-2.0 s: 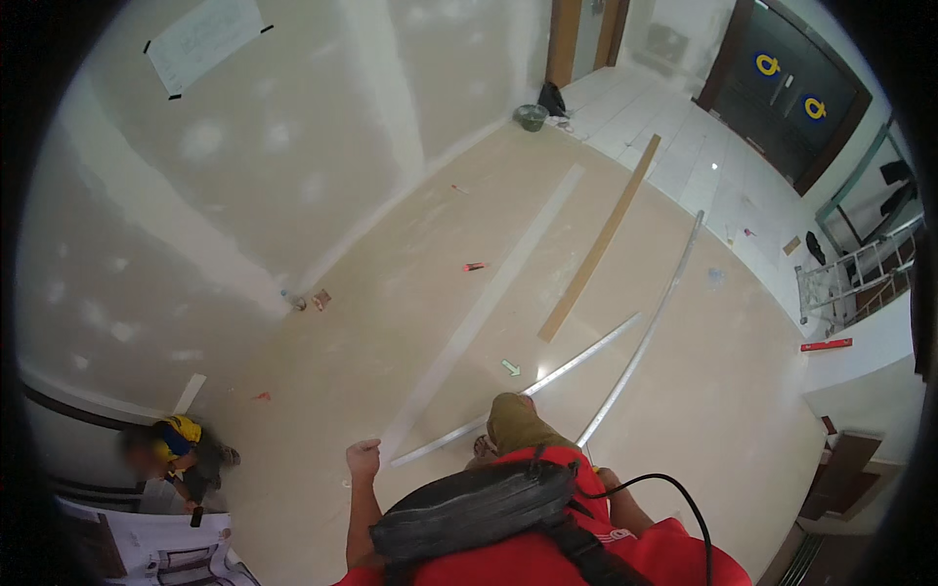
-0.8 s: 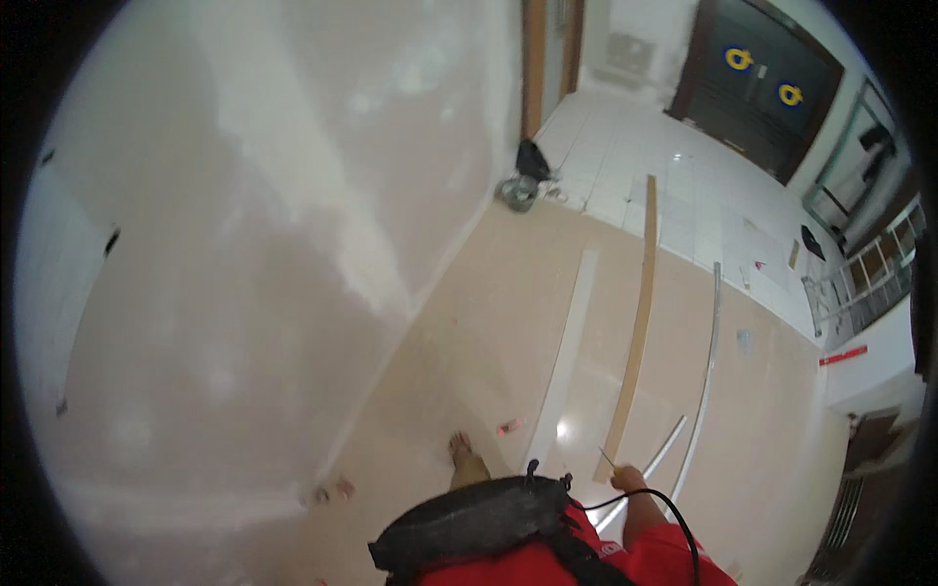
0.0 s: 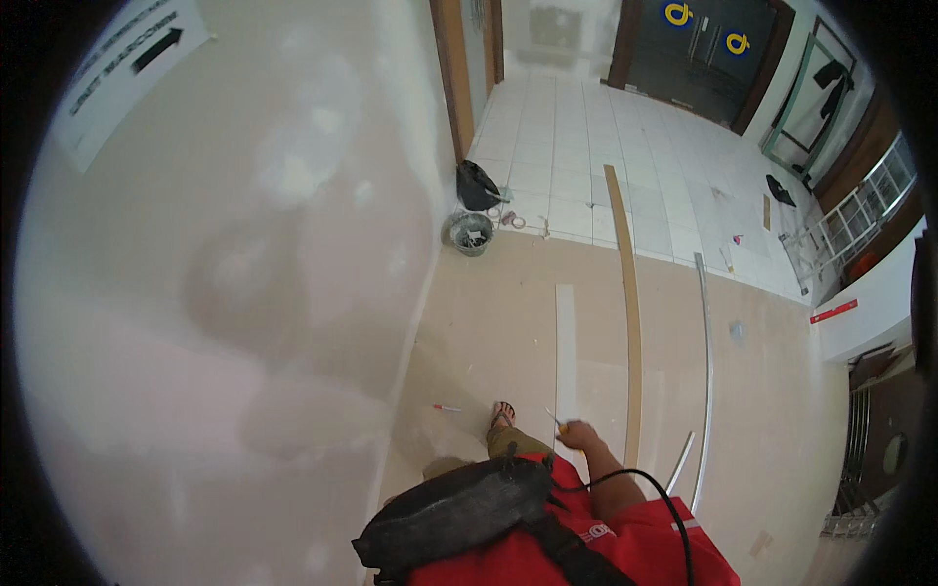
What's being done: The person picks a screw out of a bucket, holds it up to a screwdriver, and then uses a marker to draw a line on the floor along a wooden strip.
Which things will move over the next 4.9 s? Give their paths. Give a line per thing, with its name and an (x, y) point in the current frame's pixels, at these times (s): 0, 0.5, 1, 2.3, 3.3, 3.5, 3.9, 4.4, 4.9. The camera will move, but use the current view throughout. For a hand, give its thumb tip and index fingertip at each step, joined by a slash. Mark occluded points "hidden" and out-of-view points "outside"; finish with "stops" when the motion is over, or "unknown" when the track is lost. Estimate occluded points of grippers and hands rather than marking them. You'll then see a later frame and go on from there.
red and yellow screwdriver: (560, 425) (561, 363) (591, 390) (577, 317) (627, 361) (633, 355) (596, 381) stops
left hand: (413, 501)/(412, 500) (408, 386)/(410, 392) (425, 274)/(422, 283) (488, 240)/(483, 246) (468, 245)/(464, 246) (480, 246)/(475, 249) (485, 233)/(483, 233) (480, 252)/(477, 255) (482, 245)/(484, 245)
right hand: (555, 437)/(565, 435) (551, 367)/(561, 374) (576, 385)/(574, 390) (572, 312)/(569, 318) (632, 357)/(627, 360) (628, 353)/(630, 362) (596, 373)/(595, 383) stops

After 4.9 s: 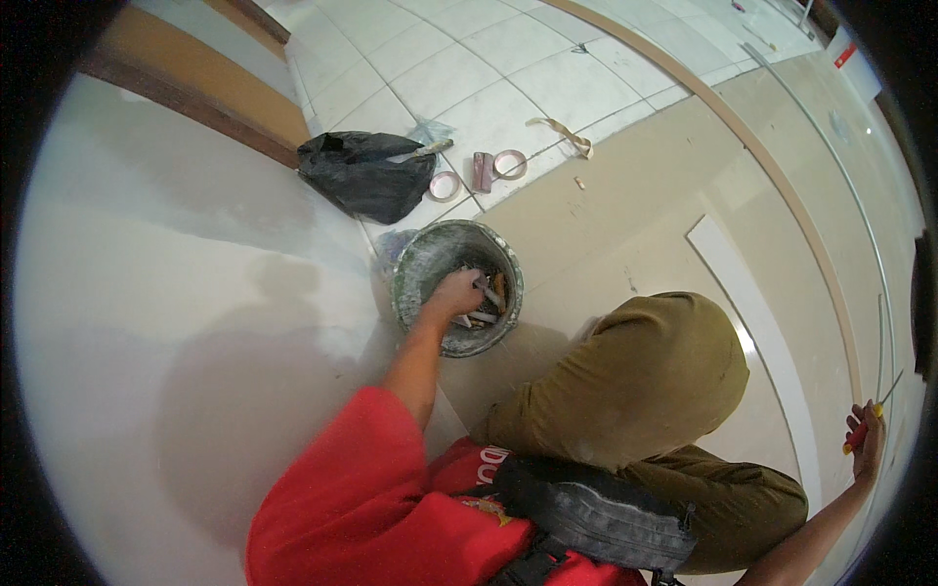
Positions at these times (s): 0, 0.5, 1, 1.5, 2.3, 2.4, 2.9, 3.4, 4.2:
red and yellow screwdriver: (874, 412) (873, 414) (874, 413) (872, 413) (871, 413) (869, 413) (871, 413) (866, 411) (900, 314)
plaster-stained bucket of hardware: (457, 289) (457, 289) (457, 289) (457, 289) (457, 289) (457, 289) (464, 285) (492, 275) (778, 277)
small orange tool: (500, 290) (500, 290) (500, 290) (500, 290) (463, 265) (463, 262) (470, 261) stops
left hand: (475, 289)/(477, 282) (480, 281)/(481, 275) (482, 281)/(485, 275) (472, 266)/(471, 259) (449, 269)/(448, 270) (450, 269)/(451, 270) (427, 236)/(408, 229) (451, 235)/(424, 235) (775, 152)/(723, 130)
right hand: (873, 403)/(865, 405) (872, 406)/(866, 406) (871, 405)/(865, 412) (871, 402)/(865, 408) (868, 404)/(862, 411) (868, 403)/(863, 410) (868, 404)/(863, 405) (862, 402)/(857, 407) (885, 295)/(875, 327)

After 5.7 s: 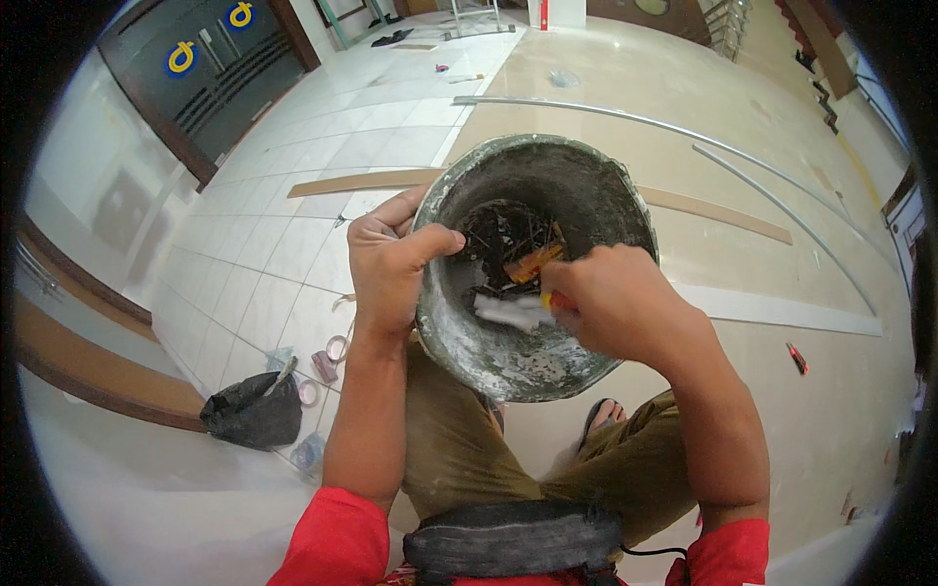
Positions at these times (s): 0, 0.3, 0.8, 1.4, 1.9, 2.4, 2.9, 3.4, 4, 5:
red and yellow screwdriver: (551, 300) (567, 270) (546, 302) (571, 237) (588, 257) (578, 280) (574, 273) (583, 269) (582, 270) (570, 279)
small orange tool: (533, 262) (544, 269) (545, 301) stops
left hand: (454, 235)/(459, 188) (462, 234)/(469, 187) (461, 248)/(466, 193) (457, 240)/(469, 189) (465, 238)/(479, 188) (459, 239)/(472, 191) (465, 248)/(475, 196) (475, 231)/(485, 191) (475, 231)/(487, 190) (473, 238)/(485, 195)
right hand: (569, 296)/(571, 287) (591, 283)/(592, 272) (565, 308)/(563, 298) (591, 247)/(592, 238) (612, 264)/(608, 254) (600, 285)/(594, 275) (592, 281)/(595, 269) (596, 279)/(593, 262) (595, 284)/(594, 261) (585, 288)/(578, 275)

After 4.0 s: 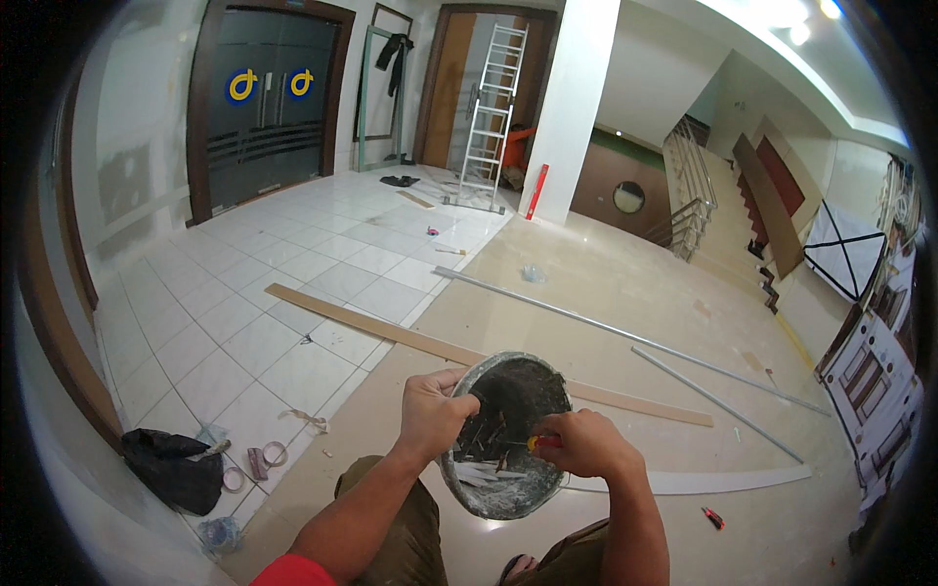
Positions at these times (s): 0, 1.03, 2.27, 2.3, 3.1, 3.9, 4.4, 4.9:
red and yellow screwdriver: (535, 442) (525, 447) (509, 450) (507, 447) (521, 439) (620, 456) (632, 442) (632, 448)
plaster-stained bucket of hardware: (506, 435) (504, 436) (506, 447) (506, 446) (505, 452) (376, 487) (358, 505) (358, 505)
left hand: (474, 401)/(487, 376) (471, 406)/(485, 378) (455, 410)/(464, 387) (455, 410)/(464, 388) (454, 413)/(462, 388) (322, 495)/(312, 480) (273, 525)/(259, 522) (341, 519)/(333, 506)
right hand: (543, 453)/(544, 437) (536, 454)/(531, 445) (526, 460)/(523, 451) (525, 457)/(522, 449) (536, 444)/(536, 439) (624, 455)/(626, 442) (637, 440)/(634, 431) (636, 447)/(633, 440)

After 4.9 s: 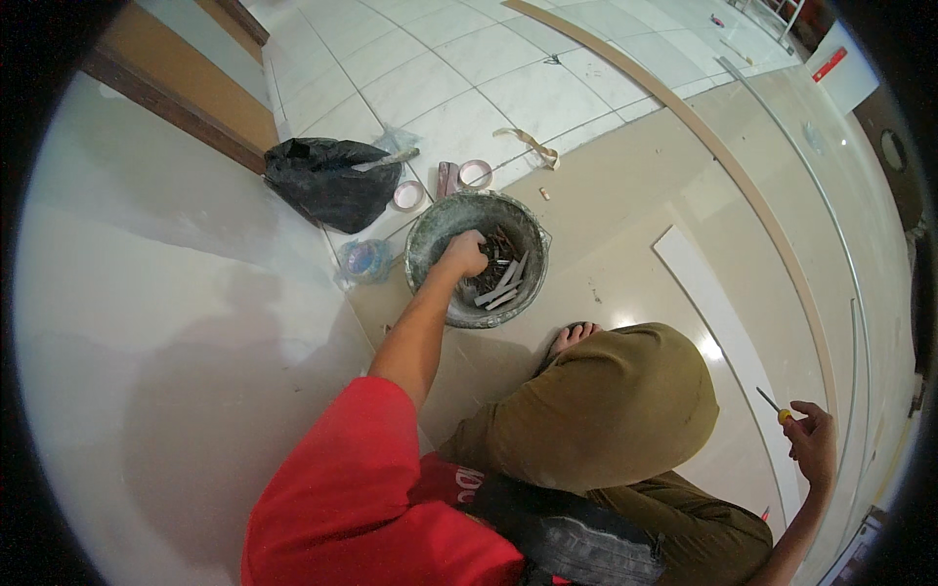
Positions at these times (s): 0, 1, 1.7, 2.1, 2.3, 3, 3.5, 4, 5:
red and yellow screwdriver: (786, 416) (781, 418) (783, 417) (784, 416) (785, 417) (791, 370) (813, 477) (798, 386) (782, 375)
long metal screwdriver bit: hidden (494, 251) (516, 245) (505, 238) (504, 236) (845, 215) (823, 387) (813, 252) (813, 315)
left hand: (479, 255)/(481, 238) (494, 229)/(478, 193) (478, 216)/(488, 201) (477, 219)/(491, 205) (471, 216)/(482, 203) (792, 56)/(805, 25) (828, 329)/(839, 317) (813, 278)/(810, 262) (795, 350)/(805, 315)
right hand: (789, 420)/(794, 408) (786, 423)/(791, 411) (788, 422)/(794, 408) (791, 422)/(796, 407) (791, 424)/(797, 409) (758, 359)/(812, 338) (828, 408)/(832, 384) (793, 362)/(798, 336) (754, 355)/(758, 359)

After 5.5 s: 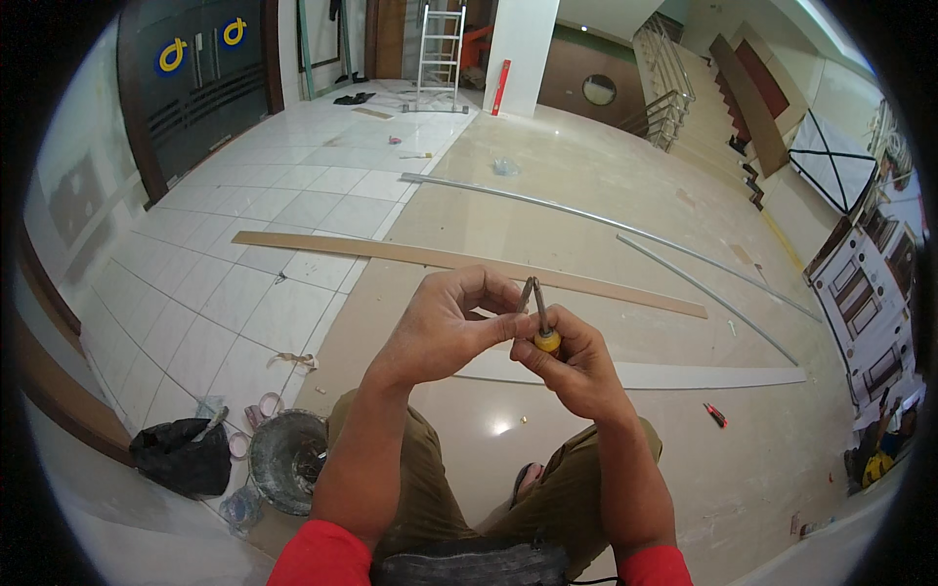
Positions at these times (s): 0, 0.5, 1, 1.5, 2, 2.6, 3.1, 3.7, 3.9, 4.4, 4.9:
red and yellow screwdriver: (547, 337) (555, 333) (551, 333) (588, 323) (629, 323) (626, 323) (557, 338) (545, 347) (545, 347) (548, 346) (562, 369)
long metal screwdriver bit: (523, 300) (488, 262) (502, 275) (519, 276) (564, 257) (626, 235) (533, 269) (526, 257) (526, 257) (531, 257) (550, 246)
left hand: (530, 325)/(523, 306) (487, 265)/(475, 225) (498, 263)/(494, 239) (470, 244)/(483, 247) (429, 231)/(437, 233) (528, 277)/(531, 284) (528, 282)/(532, 271) (525, 269)/(519, 268) (524, 272)/(520, 270) (532, 273)/(524, 269) (549, 262)/(544, 249)
right hand: (522, 346)/(521, 338) (526, 326)/(517, 323) (521, 320)/(518, 330) (555, 303)/(556, 305) (602, 300)/(594, 301) (642, 284)/(620, 274) (553, 307)/(531, 306) (543, 307)/(511, 318) (542, 306)/(512, 317) (547, 306)/(517, 319) (571, 296)/(546, 310)

